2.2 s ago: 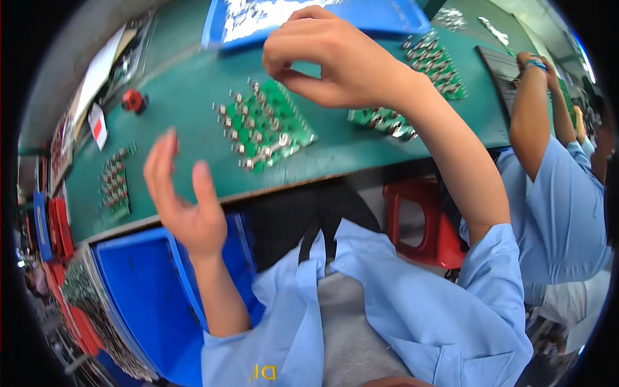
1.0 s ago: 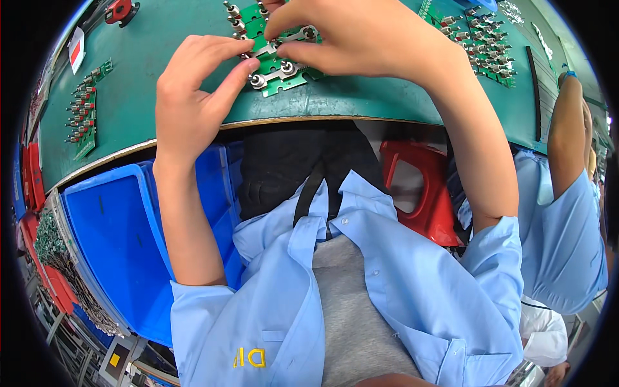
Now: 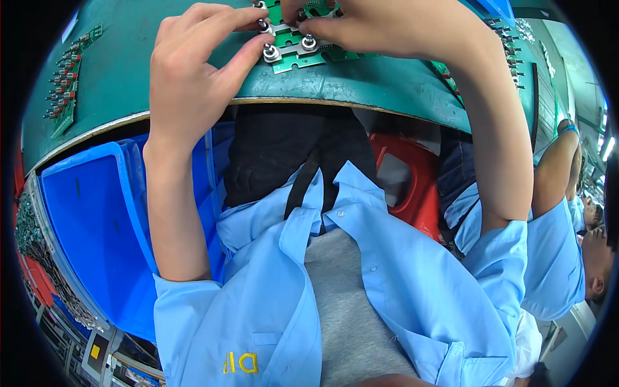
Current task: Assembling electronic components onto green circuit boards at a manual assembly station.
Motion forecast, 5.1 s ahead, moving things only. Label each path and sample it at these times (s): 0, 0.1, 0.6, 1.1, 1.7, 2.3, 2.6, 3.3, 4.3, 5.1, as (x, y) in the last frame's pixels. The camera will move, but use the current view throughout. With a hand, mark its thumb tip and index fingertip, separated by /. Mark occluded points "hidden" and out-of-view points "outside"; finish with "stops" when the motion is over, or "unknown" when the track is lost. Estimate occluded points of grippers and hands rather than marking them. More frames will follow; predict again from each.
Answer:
green circuit board panel with metal posts: (300, 29) (303, 28) (314, 19) (298, 1) (317, 10) stops
left hand: (255, 44)/(260, 18) (254, 43)/(261, 19) (257, 52)/(268, 32) (276, 60)/(287, 46) (276, 70)/(286, 53) (267, 87)/(281, 69) (258, 97)/(271, 79) (275, 98)/(289, 84) (358, 29)/(382, 9) unknown
right hand: (295, 46)/(285, 53) (299, 45)/(289, 52) (335, 37)/(315, 35) (326, 39)/(318, 35) outside outside outside outside unknown

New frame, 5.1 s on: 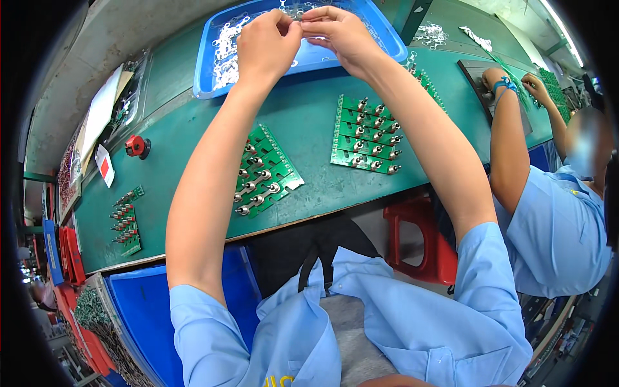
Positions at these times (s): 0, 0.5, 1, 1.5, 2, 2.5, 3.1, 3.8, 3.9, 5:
silver two-ring metal link: (300, 21) (276, 29) (241, 43) (235, 151) (236, 168) (241, 169) (240, 174) hidden hidden hidden
left hand: (296, 26)/(290, 29) (263, 45)/(259, 45) (242, 55)/(253, 52) (222, 162)/(222, 150) (228, 180)/(226, 175) (232, 181)/(229, 175) (225, 183)/(229, 176) (230, 203)/(237, 186) (230, 202)/(236, 186) (233, 199)/(240, 180)
right hand: (302, 21)/(297, 20) (299, 23)/(294, 20) (257, 51)/(237, 49) (246, 145)/(240, 145) (247, 155)/(245, 156) (259, 152)/(256, 151) (260, 145)/(257, 141) (250, 171)/(243, 169) (249, 171)/(243, 169) (279, 138)/(276, 138)

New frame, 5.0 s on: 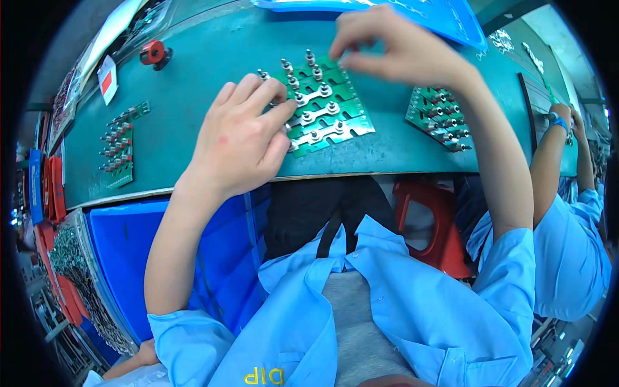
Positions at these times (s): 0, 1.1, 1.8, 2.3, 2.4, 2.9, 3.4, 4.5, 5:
green circuit board panel with metal posts: (315, 103) (341, 109) stops
silver two-ring metal link: hidden hidden hidden hidden (300, 173) (320, 225) (316, 211) (339, 191) (355, 193)
narrow green circuit strip with three posts: hidden hidden hidden (158, 292) (168, 271) (195, 228) (201, 232) (196, 237) hidden
left hand: (279, 123)/(293, 103) (331, 88)/(321, 79) (322, 31)/(337, 27) (271, 194)/(268, 190) (201, 201)/(216, 192) (203, 246)/(191, 237) (218, 243)/(203, 238) (218, 245)/(219, 244) (191, 237)/(194, 240)
right hand: (351, 70)/(346, 70) outside (347, 23)/outside (328, 125)/(291, 125) (333, 162)/(306, 167) (331, 221)/(320, 219) (328, 209)/(318, 206) (353, 200)/(345, 195) (364, 203)/(355, 199)

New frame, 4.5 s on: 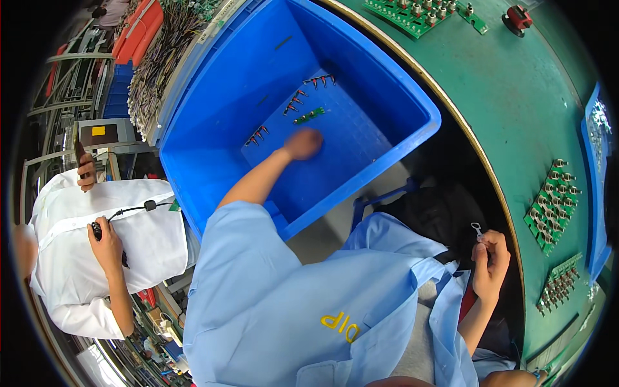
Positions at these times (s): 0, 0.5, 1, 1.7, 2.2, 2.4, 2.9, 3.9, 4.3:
silver two-ring metal link: (479, 233) (488, 249) (520, 220) (563, 168) (557, 172) (555, 174) (554, 176) hidden hidden
left hand: (319, 142)/(318, 141) (338, 116)/(335, 122) (561, 257)/(567, 253) (555, 166)/(557, 160) (549, 164)/(553, 157) (545, 168)/(545, 160) (545, 166)/(547, 158) (547, 164)/(540, 167) (541, 145)/(534, 150)
right hand: (478, 248)/(479, 241) (484, 260)/(485, 252) (555, 284)/(565, 272) (570, 187)/(567, 184) (565, 192)/(561, 193) (563, 191)/(557, 192) (559, 193)/(554, 192) (561, 199)/(558, 199) (564, 191)/(562, 189)

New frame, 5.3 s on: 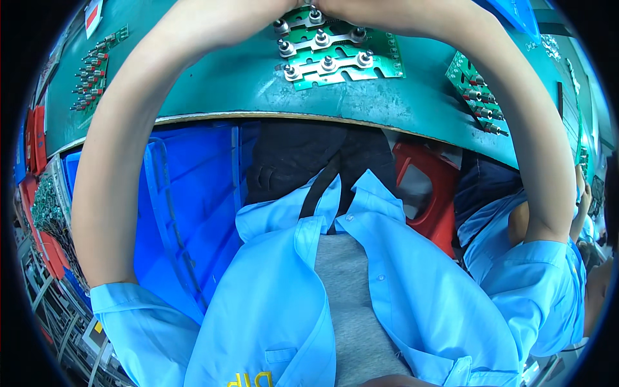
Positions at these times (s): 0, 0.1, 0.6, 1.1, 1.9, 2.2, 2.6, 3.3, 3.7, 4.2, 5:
left hand: outside/(283, 11) outside/(277, 15) (288, 6)/(277, 24) (290, 7)/(278, 19) (300, 4)/(291, 9) (302, 7)/(293, 10) (279, 4)/(267, 3) outside outside outside outside
right hand: outside outside (319, 9)/(319, 13) (318, 7)/(308, 12) outside outside outside outside unknown

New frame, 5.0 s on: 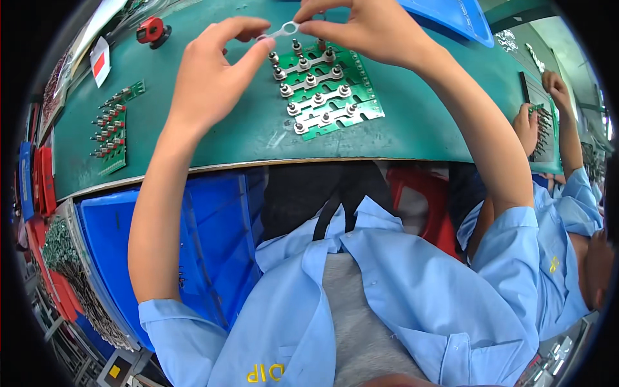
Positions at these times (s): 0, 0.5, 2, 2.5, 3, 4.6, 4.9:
green circuit board panel with metal posts: (324, 84) (324, 84) (324, 84) (324, 87) (342, 85) (327, 92) (326, 90)
silver two-ring metal link: (277, 33) (285, 44) (284, 56) (285, 57) (299, 47) hidden hidden
left hand: (264, 38)/(265, 28) (269, 60)/(272, 51) (270, 68)/(271, 62) (275, 68)/(279, 60) (286, 61)/(290, 48) (284, 56)/(283, 64) (283, 54)/(282, 63)
right hand: (306, 27)/(303, 25) (312, 47)/(307, 47) (303, 56)/(295, 57) (296, 58)/(288, 58) (327, 45)/(321, 47) (324, 50)/(317, 50) (316, 49)/(309, 47)

